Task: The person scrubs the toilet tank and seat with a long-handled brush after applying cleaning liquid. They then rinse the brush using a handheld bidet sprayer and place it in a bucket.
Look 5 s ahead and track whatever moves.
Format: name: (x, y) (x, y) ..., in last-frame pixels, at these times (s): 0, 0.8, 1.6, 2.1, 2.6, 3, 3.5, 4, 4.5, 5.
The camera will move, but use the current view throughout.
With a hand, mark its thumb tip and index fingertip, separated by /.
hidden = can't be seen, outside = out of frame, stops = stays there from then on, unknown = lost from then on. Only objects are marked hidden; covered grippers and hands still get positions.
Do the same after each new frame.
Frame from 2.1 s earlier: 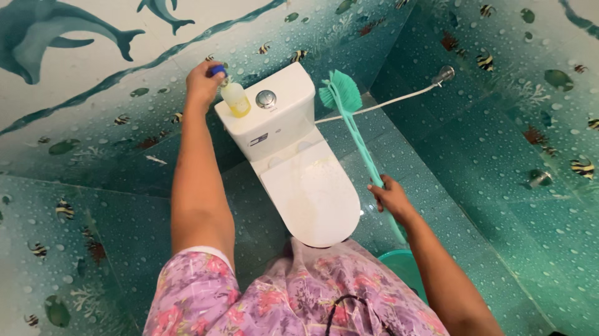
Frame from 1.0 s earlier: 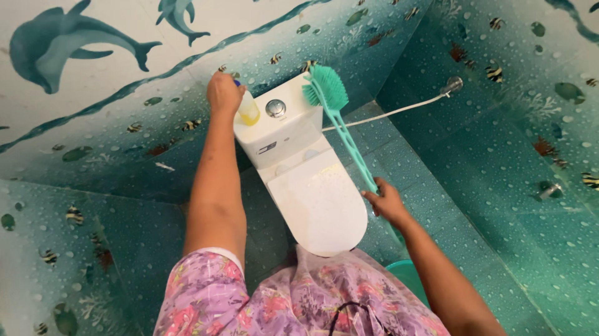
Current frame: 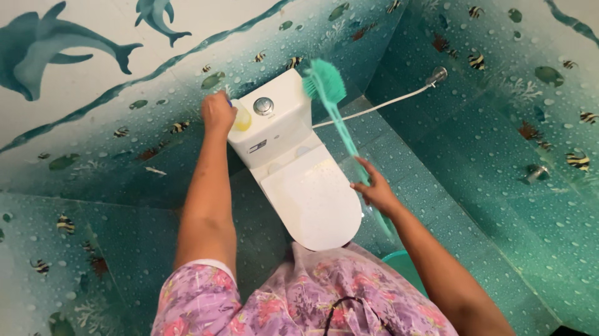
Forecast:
teal long-handled toilet brush: (343, 133) (327, 117) (350, 97) (345, 103) (337, 125) (293, 109) (96, 63) (109, 112) (276, 166) (233, 194)
bottle of yellow cleaning liquid: (240, 116) (321, 164) (326, 138) (325, 149) (330, 169) (220, 174) hidden hidden hidden hidden
blue bottle cap: (229, 101) (319, 136) (317, 111) (315, 124) (328, 144) (201, 148) hidden hidden hidden hidden
left hand: (235, 108)/(226, 100) (326, 156)/(324, 138) (316, 125)/(327, 100) (321, 120)/(310, 109) (332, 153)/(327, 142) (235, 170)/(209, 158) unknown
right hand: (353, 188)/(358, 161) (319, 179)/(322, 163) (322, 156)/(331, 141) (324, 166)/(331, 151) (330, 182)/(333, 171) (282, 189)/(281, 166) (43, 31)/(59, 50) (93, 92)/(107, 124) (307, 197)/(307, 173) (343, 155)/(349, 152)

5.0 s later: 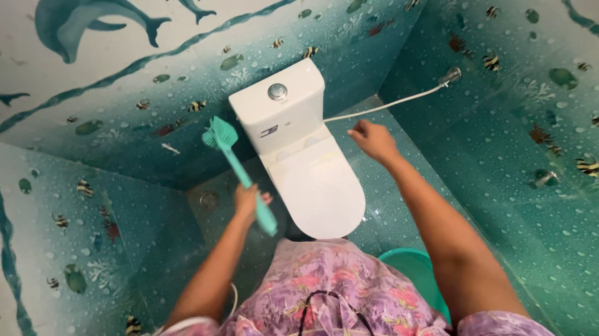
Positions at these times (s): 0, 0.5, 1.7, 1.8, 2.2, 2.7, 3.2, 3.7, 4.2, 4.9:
teal long-handled toilet brush: (238, 169) (228, 139) (292, 100) (265, 113) (228, 134) (229, 114) (242, 151) (249, 150) (283, 136) (350, 112)
left hand: (258, 183)/(256, 180) (218, 181)/(217, 158) (266, 124)/(282, 108) (234, 143)/(252, 124) (193, 164)/(217, 144) (214, 147)/(219, 127) (232, 198)/(232, 175) (248, 197)/(242, 176) (279, 160)/(278, 155) (275, 139)/(279, 134)
right hand: (348, 133)/(354, 131) (342, 143)/(347, 141) (326, 149)/(332, 149) (342, 147)/(348, 148) (356, 159)/(361, 162) (352, 152)/(356, 152) (322, 149)/(327, 151) (297, 173)/(302, 175) (284, 152)/(284, 155) (348, 145)/(358, 131)

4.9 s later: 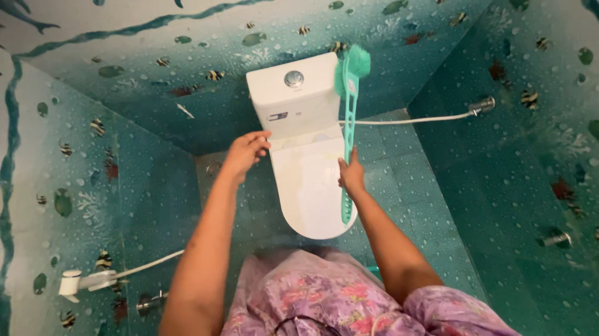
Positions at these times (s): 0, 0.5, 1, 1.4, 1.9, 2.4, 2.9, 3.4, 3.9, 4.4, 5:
teal long-handled toilet brush: (349, 129) (333, 132) (254, 134) (295, 152) (350, 142) (376, 114) (312, 115) (323, 87) (272, 117) (342, 94) (260, 108)
left hand: (262, 143)/(268, 138) (283, 149)/(290, 145) (266, 172)/(256, 142) (276, 169)/(267, 155) (288, 172)/(282, 160) (300, 160)/(300, 156) (287, 131)/(281, 119) (293, 81)/(303, 79) (248, 114)/(237, 112) (313, 95)/(303, 90) (213, 113)/(223, 105)
right hand: (339, 162)/(354, 149) (318, 143)/(318, 138) (256, 143)/(247, 148) (299, 166)/(298, 157) (367, 155)/(364, 143) (372, 117)/(370, 123) (296, 111)/(290, 117) (346, 163)/(340, 158) (359, 157)/(350, 155) (365, 168)/(356, 166) (384, 176)/(374, 175)

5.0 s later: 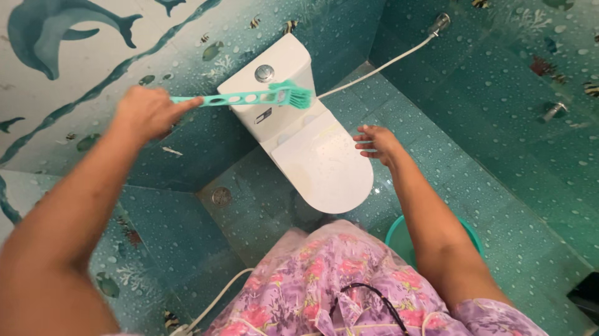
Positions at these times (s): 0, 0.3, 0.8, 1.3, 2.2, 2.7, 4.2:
teal long-handled toilet brush: (225, 99) (259, 109) (236, 124) (248, 166) (282, 128) (277, 140) (261, 155)
left hand: (183, 115)/(191, 106) (225, 118)/(233, 112) (196, 148)/(209, 137) (232, 216)/(226, 200) (297, 155)/(294, 152) (286, 160)/(290, 159) (264, 176)/(270, 181)
right hand: (363, 126)/(356, 130) (358, 134)/(352, 137) (322, 130)/(318, 135) (327, 129)/(323, 135) (304, 120)/(304, 128) (311, 119)/(310, 126) (332, 223)/(335, 223)

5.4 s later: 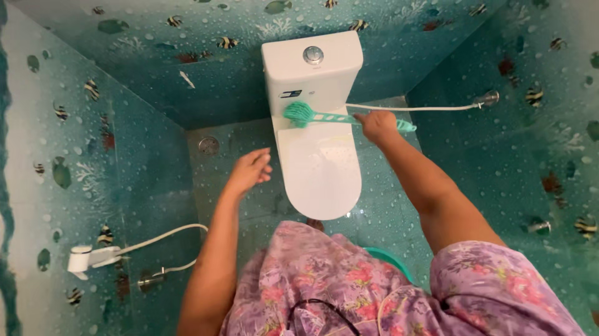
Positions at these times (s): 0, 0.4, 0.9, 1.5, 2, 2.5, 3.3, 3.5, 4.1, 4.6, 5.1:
teal long-handled toilet brush: (344, 119) (403, 79) (335, 102) (382, 121) (360, 131) (342, 101) (327, 108) (325, 129) (312, 125) (259, 143) (347, 99)
left hand: (264, 161)/(265, 155) (289, 140)/(289, 135) (317, 115)/(315, 112) (274, 131)/(278, 129) (282, 126)/(286, 125) (263, 119)/(267, 121) (276, 113)/(281, 113) (280, 113)/(285, 114) (289, 123)/(292, 127) (265, 132)/(259, 131) (252, 135)/(254, 133)
right hand: (365, 119)/(358, 115) (411, 80)/(414, 80) (337, 95)/(337, 94) (407, 131)/(395, 125) (355, 158)/(358, 159) (342, 135)/(345, 128) (326, 145)/(330, 136) (319, 146)/(322, 144) (299, 145)/(301, 143) (260, 151)/(256, 155) (351, 115)/(351, 114)

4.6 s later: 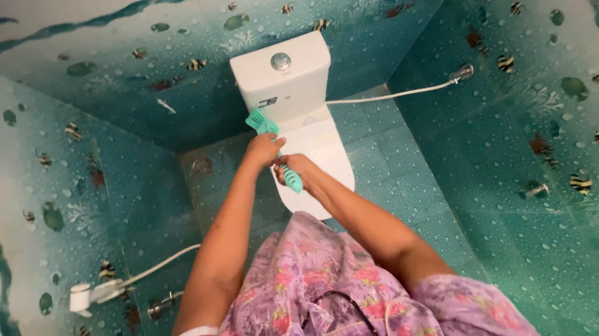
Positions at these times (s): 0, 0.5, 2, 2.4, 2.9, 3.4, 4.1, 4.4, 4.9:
teal long-handled toilet brush: (278, 152) (359, 100) (327, 113) (400, 88) (397, 85) (358, 103) (352, 114) (338, 115) (335, 106)
left hand: (284, 140)/(277, 140) (272, 145)/(272, 143) (288, 138)/(289, 137) (282, 146)/(281, 144) (286, 143)/(286, 142) (280, 151)/(280, 149) (281, 148)/(282, 146) (260, 160)/(260, 157) (260, 150)/(261, 147)
right hand: (279, 159)/(276, 164) (364, 115)/(364, 114) (356, 107)/(365, 109) (414, 89)/(416, 90) (420, 85)/(424, 88) (386, 101)/(385, 98) (374, 109)/(378, 110) (365, 111)/(368, 111) (362, 99)/(368, 99)

